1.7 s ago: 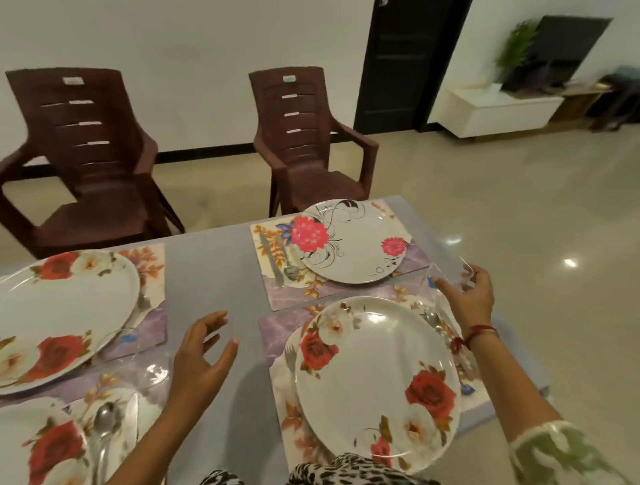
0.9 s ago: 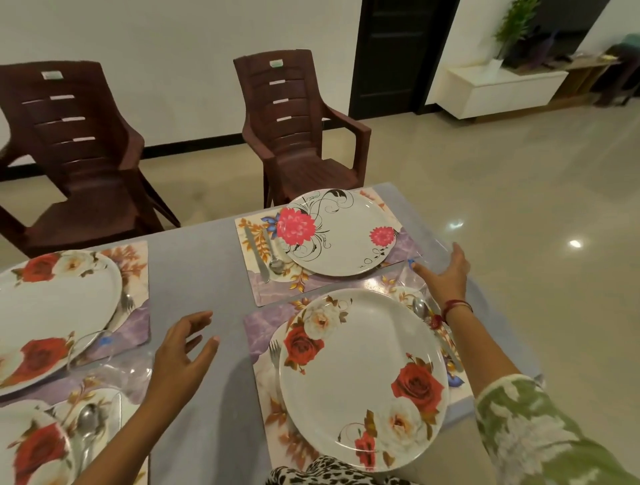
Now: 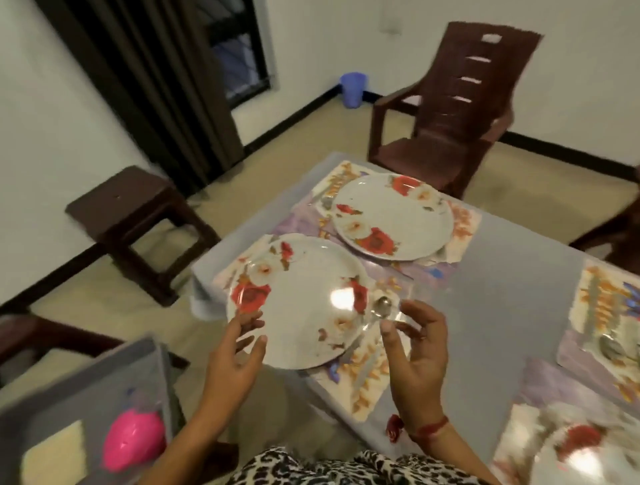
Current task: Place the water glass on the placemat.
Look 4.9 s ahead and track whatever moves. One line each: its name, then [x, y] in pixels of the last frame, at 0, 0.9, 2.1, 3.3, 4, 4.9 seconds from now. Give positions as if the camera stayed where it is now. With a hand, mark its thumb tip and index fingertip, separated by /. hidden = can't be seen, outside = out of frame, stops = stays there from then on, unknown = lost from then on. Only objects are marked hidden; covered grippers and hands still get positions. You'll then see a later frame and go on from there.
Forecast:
clear water glass: hidden [41, 401] [109, 391] outside [175, 232] [494, 259]
clear water glass: hidden [27, 388] [118, 383] [42, 283] [247, 179] outside
left hand: [265, 337]/[264, 311] [31, 474]/[13, 467] [128, 387]/[117, 405] [7, 351]/outside [189, 241]/[171, 211] [515, 296]/[518, 237]
right hand: [387, 325]/[404, 304] [83, 351]/[78, 330] [117, 385]/[105, 384] [27, 298]/[50, 285] [239, 182]/[264, 172] outside

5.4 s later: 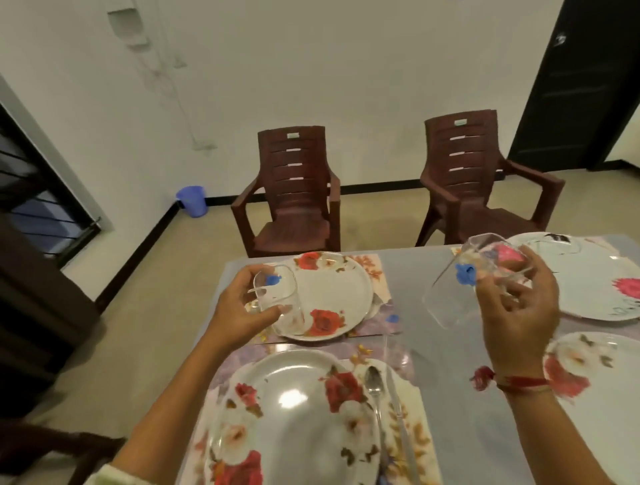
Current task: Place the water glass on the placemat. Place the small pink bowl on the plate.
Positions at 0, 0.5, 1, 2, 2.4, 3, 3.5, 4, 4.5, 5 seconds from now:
clear water glass: [281, 298] [223, 316] [232, 313] [237, 312] stops
clear water glass: [472, 280] [350, 299] [350, 305] [585, 288] [542, 285] [524, 298] stops
left hand: [285, 309]/[278, 274] [216, 322]/[222, 298] [226, 316]/[235, 293] [353, 289]/[331, 267] [383, 311]/[373, 287] [378, 337]/[356, 313] [257, 460]/[238, 435] outside unknown
right hand: [487, 273]/[515, 246] [346, 291]/[381, 268] [341, 297]/[375, 279] [573, 280]/[614, 273] [537, 285]/[565, 275] [539, 301]/[579, 285] [412, 372]/[419, 338] outside outside outside

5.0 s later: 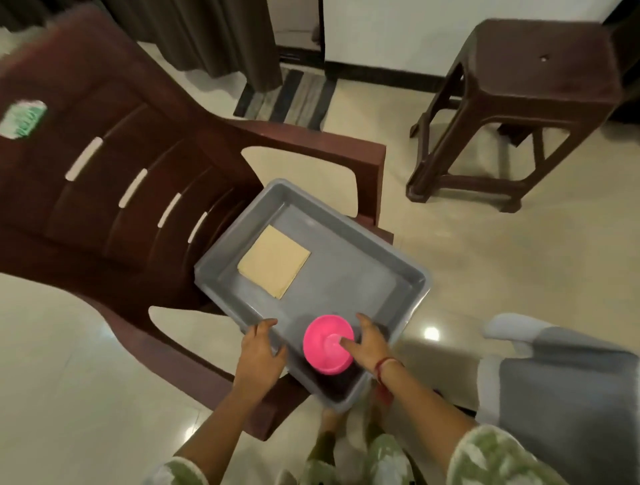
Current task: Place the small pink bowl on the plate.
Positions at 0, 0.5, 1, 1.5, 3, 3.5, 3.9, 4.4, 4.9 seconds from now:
small pink bowl: [329, 344] [347, 330] outside hidden hidden hidden hidden hidden hidden
left hand: [285, 345]/[277, 320] [327, 352]/[306, 304] outside outside unknown
right hand: [338, 341]/[357, 314] [362, 342]/[362, 318] outside unknown

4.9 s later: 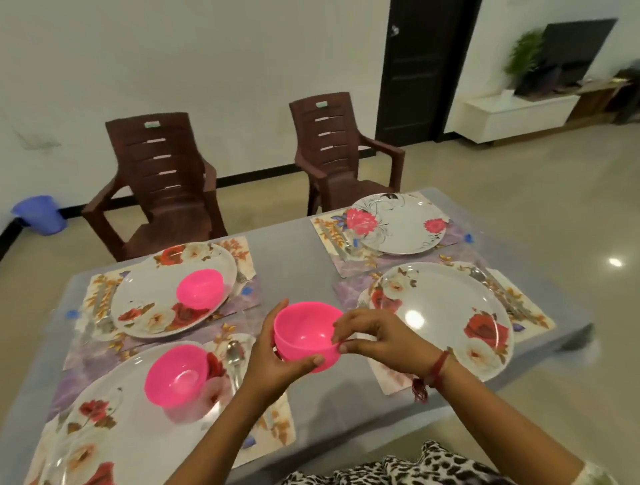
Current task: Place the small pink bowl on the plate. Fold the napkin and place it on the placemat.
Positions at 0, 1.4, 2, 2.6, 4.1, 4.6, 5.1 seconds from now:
small pink bowl: [309, 336] [432, 267] [440, 229] [417, 222] hidden hidden hidden
left hand: [323, 362]/[289, 303] [450, 290]/[388, 265] [429, 264]/[362, 246] [340, 293]/[306, 290] outside unknown
right hand: [335, 346]/[329, 341] [454, 289]/[449, 258] [448, 249]/[444, 253] [423, 233]/[412, 236] outside outside outside

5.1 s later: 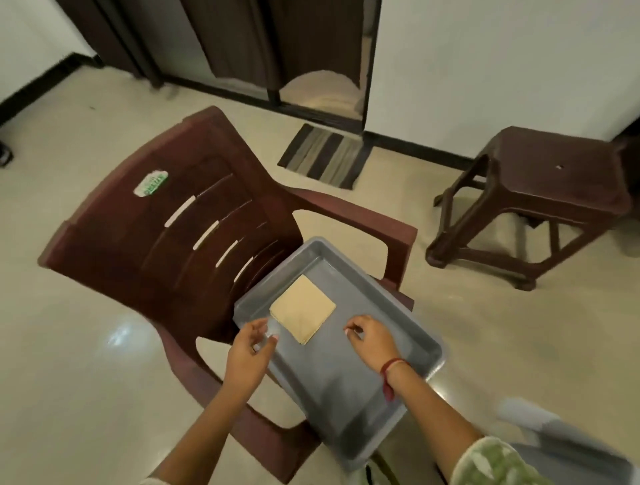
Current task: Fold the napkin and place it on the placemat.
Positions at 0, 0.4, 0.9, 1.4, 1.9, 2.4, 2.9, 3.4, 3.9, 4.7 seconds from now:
stack of beige napkins: [302, 308] [302, 308] [299, 310] [349, 313] outside hidden hidden hidden hidden hidden
left hand: [276, 336]/[269, 320] [281, 309]/[273, 300] [281, 329]/[275, 320] [305, 318]/[302, 309] outside unknown
right hand: [348, 331]/[344, 331] [322, 305]/[332, 290] [322, 310]/[324, 306] [367, 316]/[375, 296] unknown

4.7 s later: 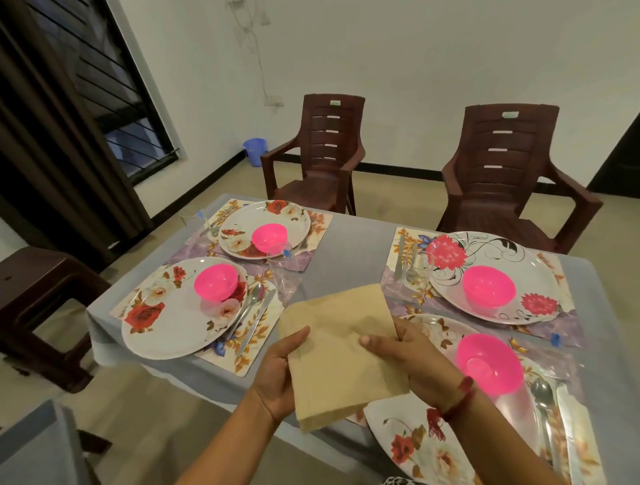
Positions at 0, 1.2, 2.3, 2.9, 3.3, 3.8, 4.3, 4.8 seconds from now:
stack of beige napkins: [338, 360] [193, 281] [200, 273] [202, 277] [189, 267] [189, 266] [185, 266] [192, 267]
beige napkin: [345, 350] [309, 295] [302, 312] [296, 299] [304, 307] [307, 306] [293, 317] [296, 313]
left hand: [326, 340]/[344, 331] [179, 267]/[192, 262] [193, 258]/[205, 256] [195, 260]/[209, 260] [172, 252]/[205, 255] [172, 252]/[205, 254] [168, 252]/[200, 254] [185, 250]/[205, 254]
right hand: [361, 339]/[353, 327] [311, 278]/[312, 280] [309, 284]/[319, 289] [280, 306]/[312, 295] [308, 311]/[330, 300] [312, 306]/[322, 294] [288, 294]/[301, 292] [282, 296]/[307, 287]

